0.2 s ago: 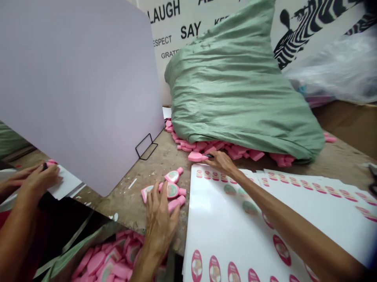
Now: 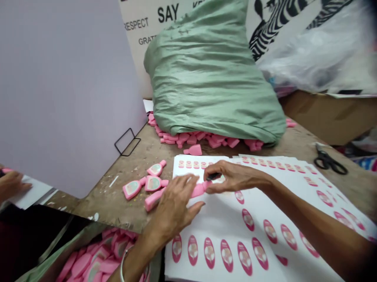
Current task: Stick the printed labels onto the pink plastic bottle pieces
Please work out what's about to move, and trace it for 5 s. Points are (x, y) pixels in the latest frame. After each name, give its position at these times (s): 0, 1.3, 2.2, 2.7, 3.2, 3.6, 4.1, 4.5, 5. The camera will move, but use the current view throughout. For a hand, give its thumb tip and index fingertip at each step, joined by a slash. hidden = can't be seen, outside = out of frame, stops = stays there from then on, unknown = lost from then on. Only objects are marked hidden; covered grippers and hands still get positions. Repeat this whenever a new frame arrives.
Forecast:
pink plastic bottle piece: (199, 190) (220, 192) (219, 190) (217, 189) (217, 189) (216, 190) (176, 199) (167, 196) (159, 185)
pink plastic bottle piece: (194, 150) (194, 150) (194, 150) (194, 150) (194, 150) (194, 150) (194, 150) (198, 147) (208, 178)
small black craft knife: (213, 177) (239, 186) hidden hidden hidden (245, 179) (211, 149) (214, 159) (221, 180)
pale green sticker label: hidden hidden (222, 191) (219, 191) (218, 191) (217, 191) (177, 199) (167, 195) (158, 183)
left hand: (198, 198)/(198, 180) (233, 184)/(227, 184) (210, 173)/(230, 181) (206, 173)/(226, 180) (214, 177)/(227, 182) (229, 197)/(227, 187) (189, 204)/(185, 193) (173, 191)/(173, 190) (163, 178)/(164, 178)
right hand: (209, 183)/(210, 182) (233, 187)/(237, 187) (233, 184)/(226, 185) (228, 185)/(224, 184) (225, 184)/(225, 182) (225, 185)/(232, 169) (208, 152)/(210, 147) (196, 150)/(203, 146) (207, 183)/(214, 176)

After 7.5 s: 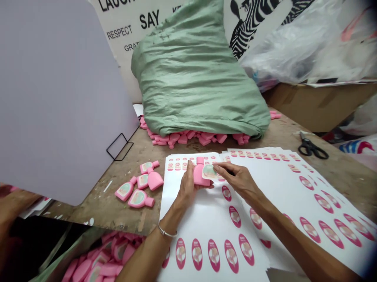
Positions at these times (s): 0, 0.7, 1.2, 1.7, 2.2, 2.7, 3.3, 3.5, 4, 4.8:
pink plastic bottle piece: (201, 173) (199, 176) (199, 176) (181, 188) (133, 175) (132, 168) stops
small black craft knife: (230, 172) (222, 176) (219, 175) (218, 158) (213, 168) (207, 179) (208, 170) (209, 173) stops
pale green sticker label: (209, 172) (200, 178) (199, 177) (181, 187) hidden hidden hidden hidden hidden hidden
left hand: (192, 159)/(208, 167) (187, 163)/(206, 169) (208, 177)/(207, 169) (188, 190)/(188, 183) (140, 176)/(133, 169) (190, 171)/(194, 173) (195, 172)/(192, 172) (194, 173)/(191, 173) (190, 171)/(189, 171) (178, 166)/(195, 171)
right hand: (216, 167)/(213, 168) (207, 173)/(204, 172) (207, 172)/(205, 172) (204, 159)/(207, 156) unknown

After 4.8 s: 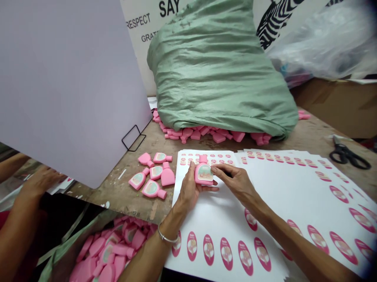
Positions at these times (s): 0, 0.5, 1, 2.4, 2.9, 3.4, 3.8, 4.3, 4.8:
pink plastic bottle piece: (204, 172) (202, 173) (175, 183) (146, 166) stops
pink plastic bottle piece: hidden hidden hidden (186, 224) (192, 230) (210, 226) (232, 219) (226, 210) (225, 210)
small black craft knife: (227, 173) (223, 170) (232, 150) (326, 221) outside (295, 213) (251, 208) (251, 209) (256, 212)
white printed label sheet: (219, 213) (219, 213) (219, 213) (254, 196) (306, 196) (296, 197) stops
pale green sticker label: (205, 173) (203, 174) (176, 183) (146, 165) stops
left hand: (194, 161)/(211, 167) (213, 174)/(207, 167) (180, 175)/(181, 176) (189, 211)/(189, 207) (196, 215)/(191, 210) (213, 215)/(210, 210) (233, 207)/(232, 210) (229, 203)/(229, 203) unknown
right hand: (213, 170)/(210, 169) (210, 170)/(213, 165) (219, 151)/(223, 149) (309, 214)/(317, 230) (370, 208)/outside (296, 210)/(291, 209) (249, 206)/(249, 208) (242, 208)/(248, 208) (237, 207)/(233, 203)

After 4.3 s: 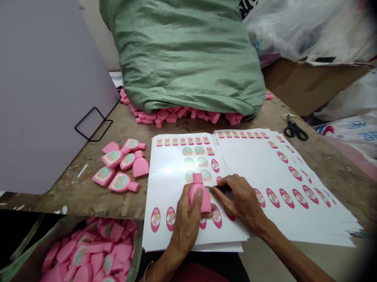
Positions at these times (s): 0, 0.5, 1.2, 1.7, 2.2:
pink plastic bottle piece: (200, 196) (198, 197) (196, 199) (162, 191) (114, 170)
small black craft knife: (223, 188) (227, 194) (220, 187) (227, 129) (234, 153)
pale green sticker label: (207, 195) (203, 197) (198, 199) (164, 195) hidden
right hand: (215, 188)/(220, 188) (210, 191)/(206, 187) (208, 191)/(209, 179) (215, 131)/(220, 130) (223, 135)/(222, 147)

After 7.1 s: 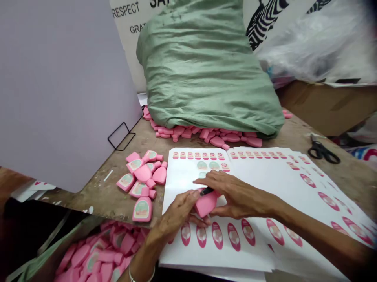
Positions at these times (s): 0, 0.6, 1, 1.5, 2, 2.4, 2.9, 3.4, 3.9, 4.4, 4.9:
pink plastic bottle piece: (206, 204) (183, 204) (195, 203) (197, 200) (197, 200) (199, 202) (199, 202) (202, 205) (148, 181) (157, 190) (157, 190)
pink plastic bottle piece: (219, 143) (219, 143) (219, 143) (219, 143) (219, 143) (219, 143) (219, 143) (219, 143) (219, 143) (219, 142) (221, 157)
small black craft knife: (206, 191) (222, 175) (219, 184) (221, 187) (217, 189) (227, 195) (223, 201) (228, 189) (236, 170) (230, 144) (246, 152)
pale green sticker label: hidden (206, 189) (206, 189) (206, 189) (205, 189) (203, 196) (199, 203) (201, 206) hidden hidden hidden
right hand: (213, 209)/(196, 182) (211, 176)/(211, 177) (217, 184)/(218, 186) (215, 187)/(218, 189) (212, 188)/(217, 190) (211, 189)/(211, 190) (205, 198)/(204, 196) (207, 197)/(210, 180) (229, 169)/(232, 169) (224, 146)/(230, 145) (233, 156)/(240, 159)

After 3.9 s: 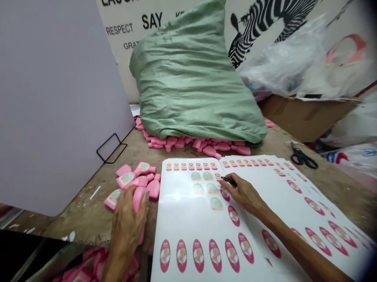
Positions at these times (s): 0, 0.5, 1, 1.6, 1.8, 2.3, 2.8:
pink plastic bottle piece: (140, 198) (149, 208) stops
pink plastic bottle piece: (210, 151) (211, 152) (213, 169) (216, 215) (211, 209) (209, 206) (208, 207)
small black craft knife: (229, 181) (221, 155) (237, 163) (242, 207) (227, 198) (230, 202) (240, 207)
right hand: (222, 180)/(225, 180) (216, 156)/(221, 155) (225, 167)/(231, 170) (239, 205)/(238, 205) (226, 197)/(226, 198) (223, 202)/(227, 203) (226, 204)/(227, 201)

